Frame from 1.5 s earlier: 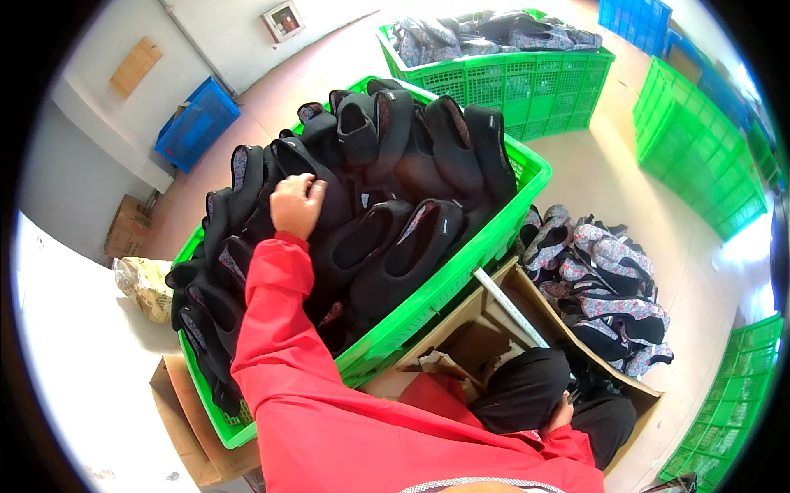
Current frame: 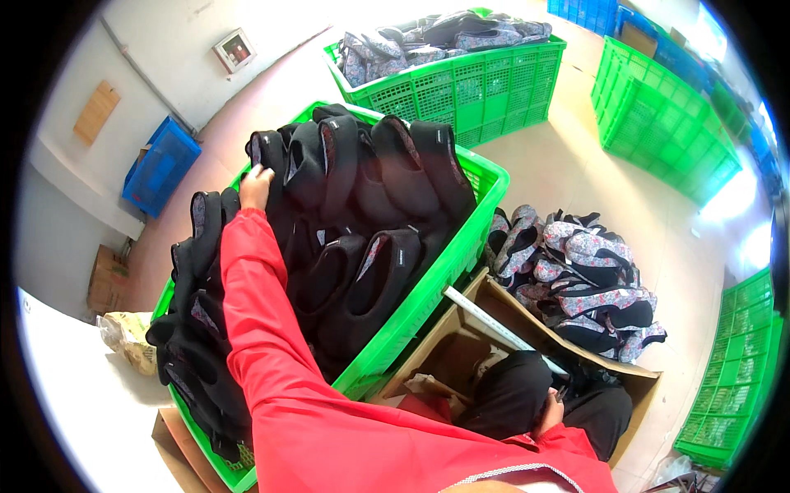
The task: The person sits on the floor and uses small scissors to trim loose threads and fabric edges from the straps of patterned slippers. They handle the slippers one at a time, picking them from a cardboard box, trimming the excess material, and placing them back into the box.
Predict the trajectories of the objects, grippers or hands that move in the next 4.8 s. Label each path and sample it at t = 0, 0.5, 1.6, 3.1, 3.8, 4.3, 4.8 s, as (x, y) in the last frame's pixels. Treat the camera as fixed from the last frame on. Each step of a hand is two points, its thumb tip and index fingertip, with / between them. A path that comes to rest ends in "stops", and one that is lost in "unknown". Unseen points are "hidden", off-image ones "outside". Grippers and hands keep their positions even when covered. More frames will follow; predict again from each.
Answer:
black slipper: (373, 286) (373, 286) hidden (377, 289) (379, 285) (390, 287) hidden
left hand: (279, 169)/(265, 159) (351, 174)/(347, 164) (432, 182)/(427, 170) (351, 299)/(350, 293) (376, 332)/(390, 306) (387, 331)/(399, 306) (378, 320)/(387, 305)

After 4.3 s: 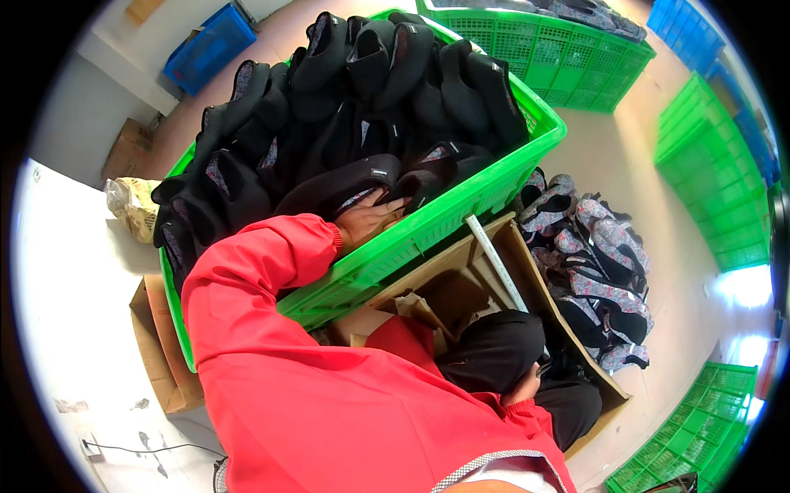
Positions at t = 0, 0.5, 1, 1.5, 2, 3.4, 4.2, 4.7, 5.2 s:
small thread scissors: hidden hidden (529, 383) (529, 384) (557, 451) (568, 450) stops
left hand: (395, 235)/(415, 215) (387, 225)/(402, 212) (374, 201)/(391, 184) (468, 325)/(485, 321) (482, 427)/(496, 412) (492, 449)/(513, 443) (513, 446)/(522, 433) (516, 451)/(526, 442) (584, 307)/(594, 291)
right hand: (535, 360)/(526, 354) (532, 368)/(529, 364) (519, 375)/(517, 376) (520, 380)/(520, 375) (558, 439)/(561, 438) (566, 440)/(571, 435) (567, 442)/(571, 438) stops

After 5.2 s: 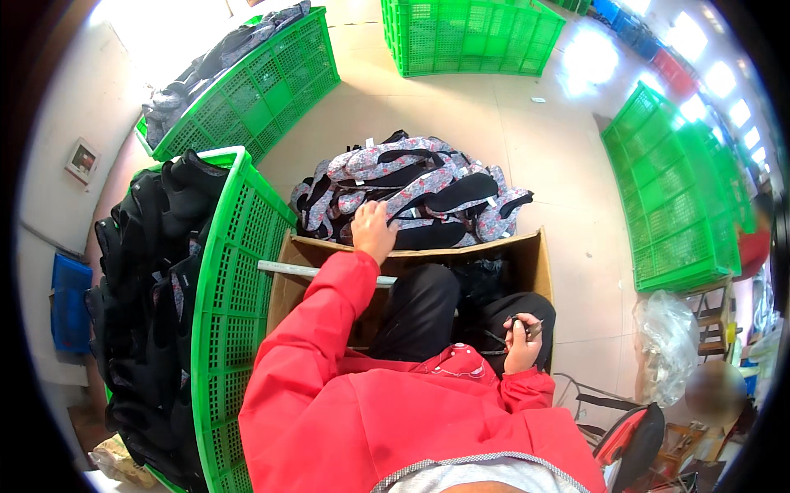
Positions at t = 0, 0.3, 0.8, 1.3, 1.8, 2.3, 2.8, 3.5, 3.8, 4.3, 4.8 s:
floral patterned slipper: (416, 191) (421, 191) (420, 229) (425, 341) (443, 342) (444, 345) (436, 327) (397, 363) (406, 381) stops
small thread scissors: (532, 329) (534, 329) (530, 327) (467, 321) (474, 321) (481, 321) (487, 321) (461, 340) (479, 335) (471, 328) (469, 324)
left hand: (396, 226)/(388, 208) (381, 212)/(382, 201) (374, 253)/(372, 235) (397, 346)/(399, 330) (401, 344)/(402, 328) (398, 344)/(403, 328) (376, 311)/(378, 293) (429, 327)/(443, 292) (442, 353)/(452, 320) (429, 349)/(433, 328) (415, 342)/(421, 342)
right hand: (519, 323)/(520, 317) (521, 323)/(522, 317) (519, 319)/(518, 314) (454, 331)/(454, 314) (493, 290)/(495, 277) (499, 310)/(501, 291) (470, 336)/(470, 325) (442, 351)/(441, 346) (461, 335)/(463, 334) (455, 327)/(454, 331) (453, 324)/(451, 328)

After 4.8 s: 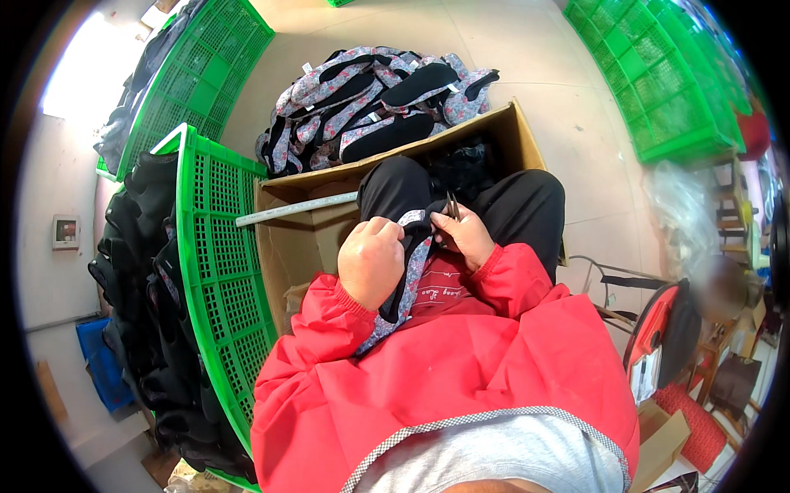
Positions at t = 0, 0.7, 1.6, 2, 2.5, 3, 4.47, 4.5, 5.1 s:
small thread scissors: (452, 210) (451, 207) (426, 237) (422, 231) (422, 229) (422, 230) (462, 196) stops
left hand: (393, 241)/(398, 239) (410, 228)/(403, 231) (404, 237)/(402, 241) (402, 237)/(400, 237) (402, 236)/(399, 237) (405, 239)/(404, 240) (410, 208)/(412, 203) (412, 209)/(413, 204) (425, 201)/(418, 204)
right hand: (434, 214)/(433, 219) (434, 214)/(430, 217) (434, 236)/(433, 241) (428, 232)/(429, 238) (426, 228)/(427, 236) (426, 230)/(427, 237) (440, 201)/(438, 201) stops

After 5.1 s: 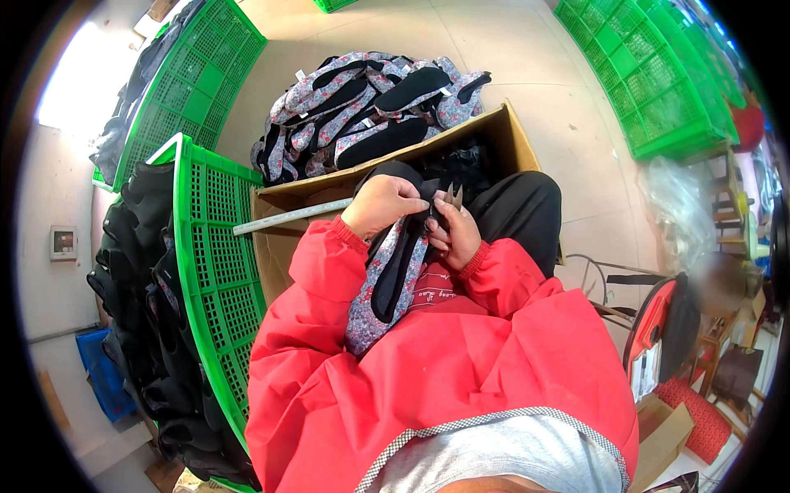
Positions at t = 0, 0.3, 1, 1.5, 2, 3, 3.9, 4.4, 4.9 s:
small thread scissors: (453, 198) (452, 199) (447, 203) (452, 198) (453, 198) (436, 214) stops
left hand: (422, 205)/(414, 208) (411, 180)/(405, 182) (420, 173)/(423, 163) (410, 208)/(411, 209) (422, 217)/(414, 222) (425, 195)/(425, 198) (437, 194)/(435, 199) stops
right hand: (440, 201)/(435, 198) (438, 205)/(431, 199) (427, 214)/(432, 213) (435, 203)/(436, 207) (436, 199)/(430, 199) (440, 216)/(436, 221) stops

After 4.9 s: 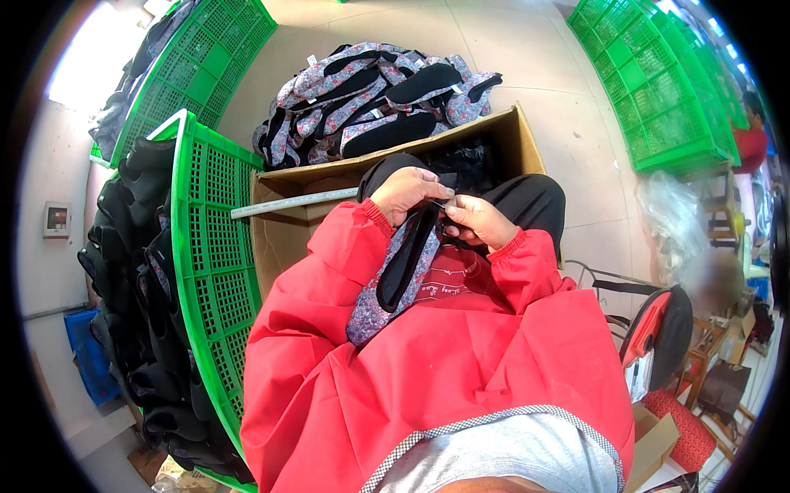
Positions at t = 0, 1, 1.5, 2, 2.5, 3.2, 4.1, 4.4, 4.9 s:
small thread scissors: (443, 206) (453, 210) (451, 208) (435, 227) (432, 226) (436, 226) (436, 226) (434, 227) (442, 215)
left hand: (446, 192)/(444, 194) (422, 189)/(433, 180) (421, 219)/(429, 211) (412, 218)/(415, 210) (412, 218)/(415, 210) (412, 216)/(418, 208) (408, 216)/(412, 208) stops
right hand: (448, 206)/(442, 214) (462, 211)/(447, 213) (460, 214)/(444, 213) (433, 238)/(434, 226) (433, 234)/(431, 227) (438, 233)/(434, 229) (437, 236)/(435, 229) (435, 236)/(434, 228) (445, 221)/(442, 214)

